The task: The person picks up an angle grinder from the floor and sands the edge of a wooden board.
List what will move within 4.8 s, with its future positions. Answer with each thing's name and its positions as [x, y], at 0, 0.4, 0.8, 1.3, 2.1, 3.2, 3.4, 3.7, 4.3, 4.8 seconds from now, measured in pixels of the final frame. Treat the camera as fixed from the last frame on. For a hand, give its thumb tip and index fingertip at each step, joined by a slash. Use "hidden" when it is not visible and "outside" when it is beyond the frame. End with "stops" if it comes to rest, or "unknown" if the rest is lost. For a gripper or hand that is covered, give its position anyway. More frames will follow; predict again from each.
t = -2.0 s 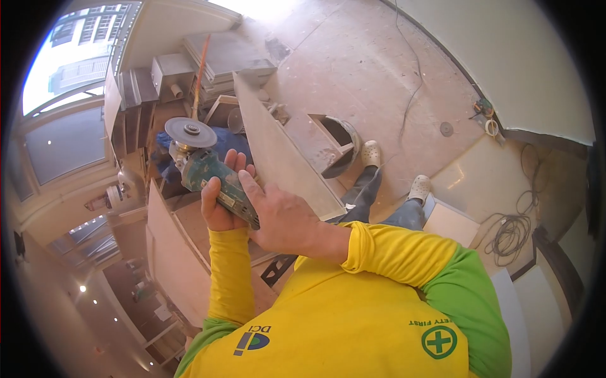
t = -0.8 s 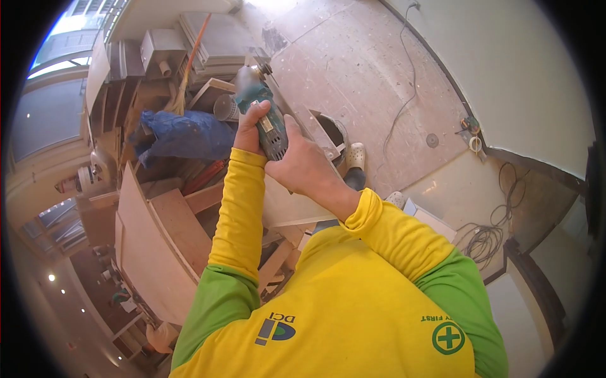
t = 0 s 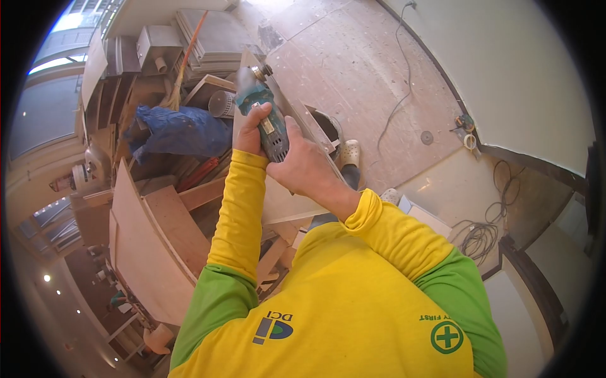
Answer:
teal angle grinder: [260, 106] [264, 114] [268, 122] [274, 118] [275, 125] [276, 126] stops
left hand: [264, 105]/[271, 102] [270, 114]/[276, 110] [273, 120]/[279, 112] [281, 117]/[286, 114] [284, 122]/[286, 120] [285, 124]/[287, 123] [284, 124]/[288, 123] [285, 124]/[288, 123] [286, 127]/[289, 125] [288, 128]/[289, 126]
right hand: [277, 162]/[294, 118] [283, 172]/[299, 127] [286, 183]/[303, 134] [291, 179]/[306, 132] [294, 184]/[307, 137] [295, 185]/[308, 138] [295, 185]/[308, 139] [295, 187]/[308, 140] stops

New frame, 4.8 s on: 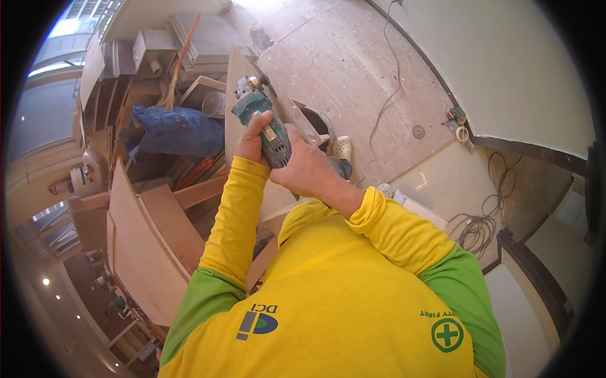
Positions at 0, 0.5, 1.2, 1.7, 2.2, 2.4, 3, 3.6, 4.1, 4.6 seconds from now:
teal angle grinder: [259, 114] [261, 116] [262, 119] [264, 121] [266, 123] [266, 123] [266, 125] [268, 128] [271, 130] [271, 132]
left hand: [267, 113]/[270, 112] [268, 114]/[272, 114] [271, 116]/[273, 116] [272, 118]/[275, 118] [273, 120]/[276, 119] [274, 122]/[277, 120] [275, 124]/[279, 122] [277, 126]/[280, 124] unknown
right hand: [277, 171]/[292, 124] [280, 174]/[294, 127] [281, 177]/[296, 130] [283, 178]/[297, 132] [284, 180]/[299, 135] [285, 182]/[297, 136] [286, 182]/[300, 136] [288, 186]/[302, 139] [290, 188]/[304, 142] [291, 190]/[306, 143]

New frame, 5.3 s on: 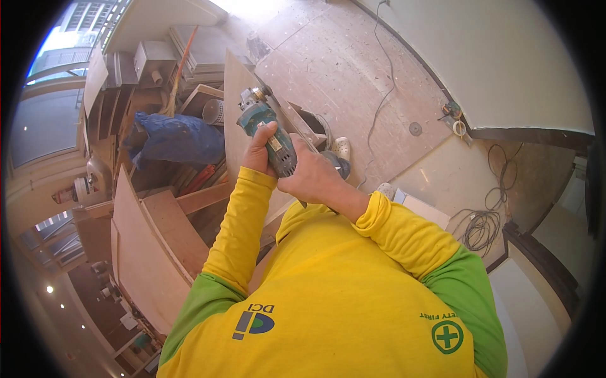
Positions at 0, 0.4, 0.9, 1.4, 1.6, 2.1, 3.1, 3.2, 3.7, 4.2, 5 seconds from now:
teal angle grinder: [264, 125] [265, 126] [267, 128] [268, 130] [269, 131] [271, 132] [272, 136] [272, 136] [266, 151] [265, 217] [270, 132]
right hand: [285, 179]/[298, 135] [286, 182]/[299, 136] [287, 183]/[300, 138] [290, 186]/[302, 140] [291, 188]/[303, 141] [292, 189]/[305, 143] [294, 193]/[304, 146] [294, 193]/[305, 146] [298, 216]/[307, 161] [312, 265]/[311, 212] [292, 192]/[304, 142]

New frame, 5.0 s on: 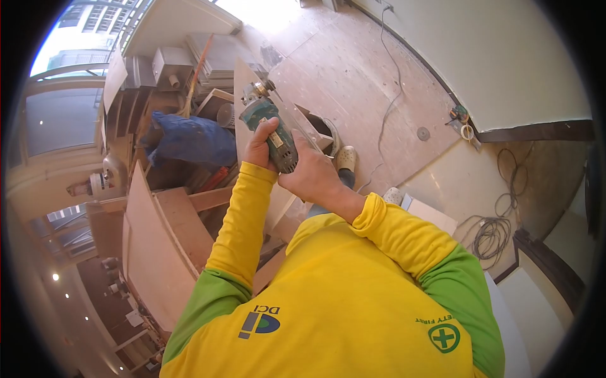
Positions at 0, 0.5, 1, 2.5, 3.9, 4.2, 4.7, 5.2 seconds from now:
teal angle grinder: [266, 120] [265, 116] [264, 118] [270, 124] [273, 126] [273, 127] stops
left hand: [273, 118]/[279, 117] [272, 115]/[277, 114] [270, 116]/[276, 117] [276, 120]/[282, 121] [280, 125]/[284, 125] [281, 126]/[285, 125] stops
right hand: [283, 173]/[297, 130] [280, 164]/[295, 125] [279, 165]/[293, 126] [284, 171]/[299, 132] [289, 175]/[303, 136] stops

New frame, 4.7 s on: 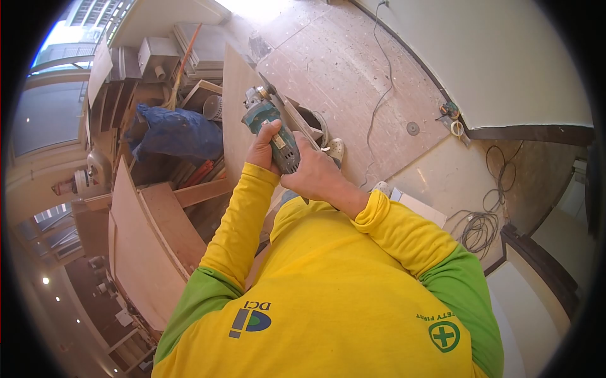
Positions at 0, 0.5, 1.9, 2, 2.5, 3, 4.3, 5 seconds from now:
teal angle grinder: [268, 123] [269, 124] [274, 128] [274, 129] [275, 131] [277, 133] [280, 138] [282, 142]
left hand: [276, 122]/[280, 121] [278, 123]/[282, 123] [282, 128]/[287, 128] [282, 128]/[287, 128] [283, 129]/[288, 131] [285, 131]/[291, 131] [290, 136]/[295, 136] [293, 141]/[298, 140]
right hand: [288, 176]/[300, 133] [289, 177]/[301, 134] [293, 185]/[306, 139] [293, 186]/[306, 140] [296, 189]/[309, 142] [296, 190]/[310, 143] [300, 196]/[315, 148] [303, 200]/[317, 151]

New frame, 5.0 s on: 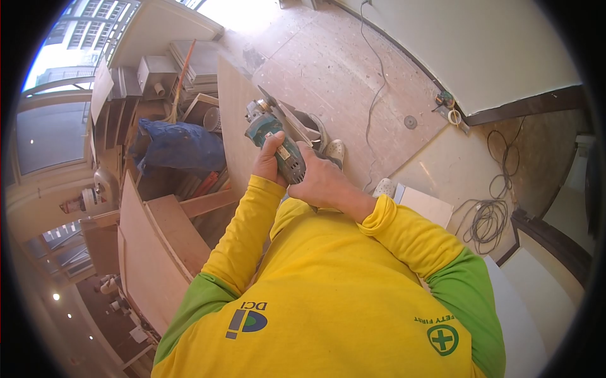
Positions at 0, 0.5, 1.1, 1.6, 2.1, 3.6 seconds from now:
teal angle grinder: [271, 135] [272, 136] [274, 139] [276, 141] [278, 142] [284, 149]
left hand: [281, 132]/[287, 132] [282, 134]/[289, 134] [283, 137]/[291, 137] [285, 138]/[292, 140] [286, 140]/[292, 143] [292, 146]/[297, 148]
right hand: [295, 188]/[306, 142] [296, 190]/[307, 145] [299, 193]/[310, 147] [300, 195]/[311, 148] [302, 196]/[313, 150] [307, 205]/[319, 156]

